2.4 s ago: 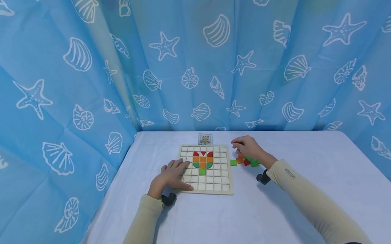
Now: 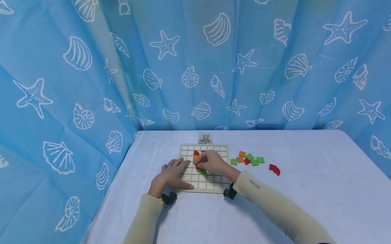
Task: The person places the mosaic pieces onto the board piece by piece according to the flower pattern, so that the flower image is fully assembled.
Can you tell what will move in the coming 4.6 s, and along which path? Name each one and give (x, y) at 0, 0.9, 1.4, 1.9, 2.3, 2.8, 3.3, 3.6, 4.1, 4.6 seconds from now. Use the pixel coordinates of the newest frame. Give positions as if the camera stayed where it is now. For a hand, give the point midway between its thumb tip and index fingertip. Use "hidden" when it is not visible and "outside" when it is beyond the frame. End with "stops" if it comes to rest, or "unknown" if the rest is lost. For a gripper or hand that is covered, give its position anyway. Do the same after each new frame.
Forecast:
right hand: (201, 163) (197, 168) (198, 165) (215, 159) (227, 157) (233, 159) (233, 159) (233, 159) (233, 154) (229, 155)

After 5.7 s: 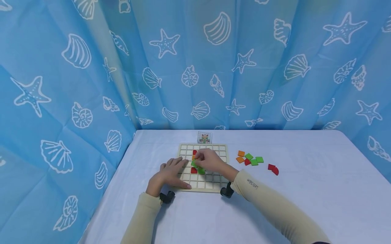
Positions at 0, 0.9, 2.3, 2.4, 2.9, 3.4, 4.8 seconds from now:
light green square mosaic piece: (195, 165) (186, 170) stops
red quarter-circle mosaic piece: (276, 171) (276, 171) (276, 171) (276, 171) (276, 171) (276, 171) (269, 166)
right hand: (197, 160) (190, 167) (212, 163) (217, 162) (243, 162) (262, 161) (266, 166)

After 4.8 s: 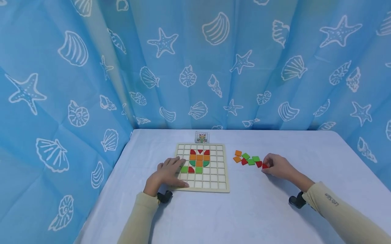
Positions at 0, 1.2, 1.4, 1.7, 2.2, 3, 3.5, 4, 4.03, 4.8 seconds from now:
red quarter-circle mosaic piece: (266, 166) (240, 156) (238, 154) (233, 152) (216, 159) (206, 170) stops
right hand: (263, 166) (237, 155) (236, 154) (231, 152) (216, 157) (206, 166) (207, 167) stops

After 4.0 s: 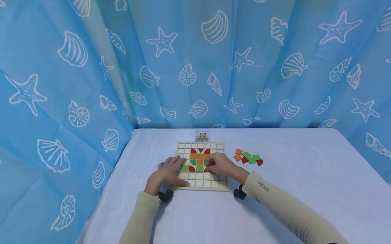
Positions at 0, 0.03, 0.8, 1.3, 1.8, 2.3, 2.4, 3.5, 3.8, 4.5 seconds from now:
right hand: (208, 167) (208, 167) (209, 168) (212, 165) (227, 159) (247, 154) (250, 154) (253, 155) (255, 154) (256, 152)

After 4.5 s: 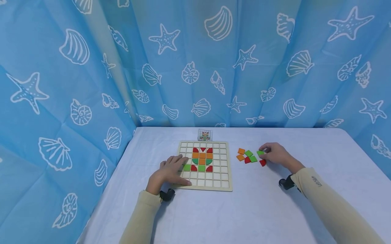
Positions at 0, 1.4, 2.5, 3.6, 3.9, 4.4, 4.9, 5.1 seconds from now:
light green square mosaic piece: (261, 153) (243, 143) (217, 167) stops
right hand: (260, 152) (241, 142) (218, 164) (219, 167) (219, 167) (233, 155) (249, 156) (251, 157)

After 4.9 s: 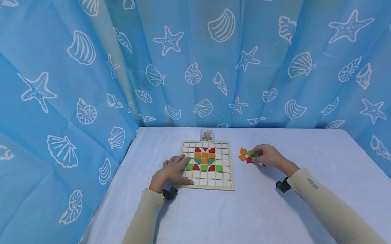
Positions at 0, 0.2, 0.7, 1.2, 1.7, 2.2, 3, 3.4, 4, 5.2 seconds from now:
light green square mosaic piece: (254, 158) (255, 159) (255, 158) (256, 151) (236, 158) (216, 166) (204, 173) stops
right hand: (251, 156) (253, 157) (254, 158) (254, 151) (235, 156) (215, 163) (205, 171) (205, 173) (214, 165) (243, 157)

